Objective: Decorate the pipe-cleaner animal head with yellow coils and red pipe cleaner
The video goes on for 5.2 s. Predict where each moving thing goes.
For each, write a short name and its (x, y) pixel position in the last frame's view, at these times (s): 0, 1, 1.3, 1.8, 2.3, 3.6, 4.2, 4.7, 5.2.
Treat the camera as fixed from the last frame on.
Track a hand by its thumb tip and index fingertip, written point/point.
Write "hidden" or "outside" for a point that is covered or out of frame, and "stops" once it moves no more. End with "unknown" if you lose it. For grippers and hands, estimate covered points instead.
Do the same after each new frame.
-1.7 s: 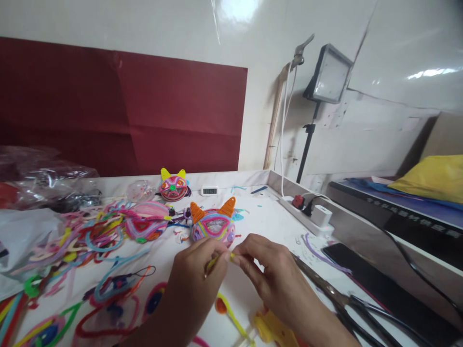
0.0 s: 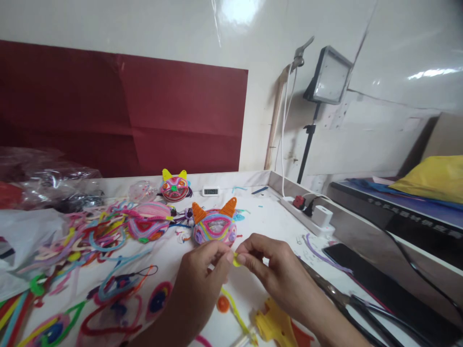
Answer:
yellow pipe cleaner with coiled end: (224, 288) (224, 291) (222, 289) (228, 281) (223, 268) (225, 270) (234, 251) (225, 260) (222, 267)
left hand: (231, 253)/(235, 264) (233, 258)/(234, 267) (231, 253)/(233, 259) (223, 238)/(223, 242) (217, 230)/(216, 229) (213, 257)/(214, 259) unknown
right hand: (238, 253)/(238, 265) (237, 254)/(240, 264) (236, 248)/(239, 260) (235, 258)/(234, 267) (242, 285)/(240, 298) (243, 293)/(241, 298) (237, 265)/(242, 270) (241, 293)/(239, 293) (237, 283)/(237, 272)

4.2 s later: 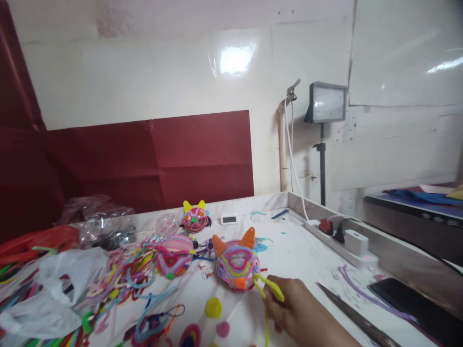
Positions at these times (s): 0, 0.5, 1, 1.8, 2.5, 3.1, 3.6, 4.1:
yellow pipe cleaner with coiled end: (260, 287) (251, 297) (247, 304) (246, 324) (257, 317) (246, 336) (246, 327) (245, 324)
right hand: (265, 304)/(271, 310) (272, 338)/(269, 337) (265, 324)/(263, 311) (259, 285)/(261, 296) (260, 277)/(262, 285) (258, 286)/(257, 295) (261, 288)/(261, 301) (252, 284)/(254, 293)

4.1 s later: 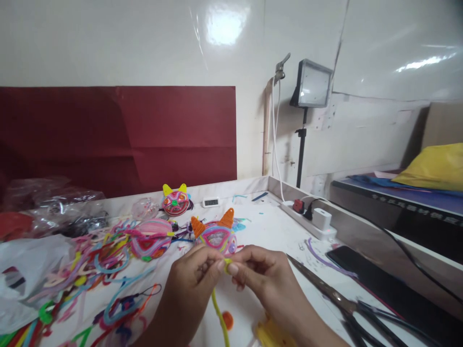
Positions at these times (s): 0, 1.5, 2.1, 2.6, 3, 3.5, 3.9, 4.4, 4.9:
yellow pipe cleaner with coiled end: (215, 300) (229, 274) (224, 295) (230, 271) (218, 300) (222, 295) (217, 297) (210, 271) (217, 262)
left hand: (221, 260)/(225, 272) (221, 268)/(227, 283) (227, 265)/(232, 277) (219, 267)/(223, 285) (224, 267)/(228, 278) (227, 265)/(227, 275) (222, 259)/(222, 268) (206, 240)/(205, 244) (214, 245)/(208, 243)
right hand: (224, 263)/(226, 270) (231, 270)/(230, 280) (229, 260)/(232, 264) (230, 270)/(228, 275) (229, 269)/(232, 278) (222, 270)/(229, 269) (226, 258)/(222, 264) (218, 293)/(215, 283) (222, 270)/(218, 287)

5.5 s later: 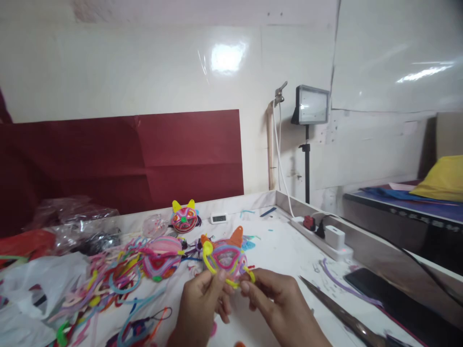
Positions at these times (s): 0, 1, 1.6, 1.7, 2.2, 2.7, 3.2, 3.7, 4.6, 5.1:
yellow pipe cleaner with coiled end: (226, 280) (213, 280) (216, 283) (216, 281) (222, 288) (223, 292) (220, 287) (225, 265) (218, 267) (220, 265)
left hand: (230, 268)/(231, 290) (234, 274)/(233, 306) (240, 282)/(237, 304) (238, 279)/(237, 299) (215, 257)/(216, 269) (210, 255)/(211, 267) (201, 254)/(203, 264) (231, 271)/(228, 276) (242, 282)/(237, 304) (239, 278)/(236, 304)
right hand: (239, 282)/(240, 299) (236, 288)/(239, 303) (239, 285)/(243, 302) (240, 286)/(244, 303) (236, 304)/(246, 314) (239, 298)/(253, 312) (243, 303)/(249, 312) (240, 292)/(247, 308) (241, 282)/(243, 292) (242, 285)/(240, 296)

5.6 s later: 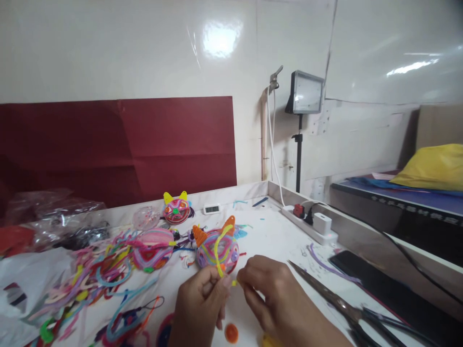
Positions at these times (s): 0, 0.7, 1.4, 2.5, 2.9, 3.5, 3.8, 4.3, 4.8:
yellow pipe cleaner with coiled end: (218, 258) (210, 253) (220, 257) (217, 252) (258, 267) (213, 251) (216, 252) (252, 263) (212, 249)
left hand: (231, 275)/(224, 297) (230, 268)/(224, 290) (226, 277)/(222, 301) (221, 270)/(221, 297) (228, 287)/(233, 304) (226, 268)/(222, 286) (227, 270)/(224, 289) (232, 285)/(233, 304) (224, 266)/(224, 285)
right hand: (247, 283)/(241, 301) (229, 270)/(229, 279) (243, 285)/(244, 296) (230, 271)/(236, 287) (248, 297)/(249, 310) (225, 277)/(230, 285) (229, 273)/(235, 293) (244, 289)/(245, 306) (228, 274)/(233, 286)

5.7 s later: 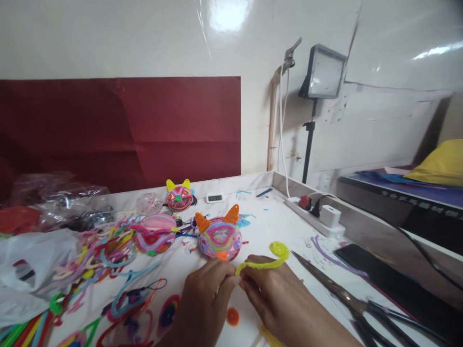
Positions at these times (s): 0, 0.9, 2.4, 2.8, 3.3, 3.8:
yellow pipe cleaner with coiled end: (260, 266) (213, 239) (209, 243) (235, 259) (212, 247) (215, 247)
left hand: (230, 271)/(231, 291) (225, 257)/(223, 277) (228, 257)/(226, 274) (229, 269)/(232, 288) (229, 259)/(225, 276) (227, 259)/(226, 273)
right hand: (243, 277)/(244, 295) (236, 262)/(237, 276) (234, 260)/(237, 274) (243, 277)/(251, 292) (230, 267)/(235, 274) (237, 263)/(238, 280)

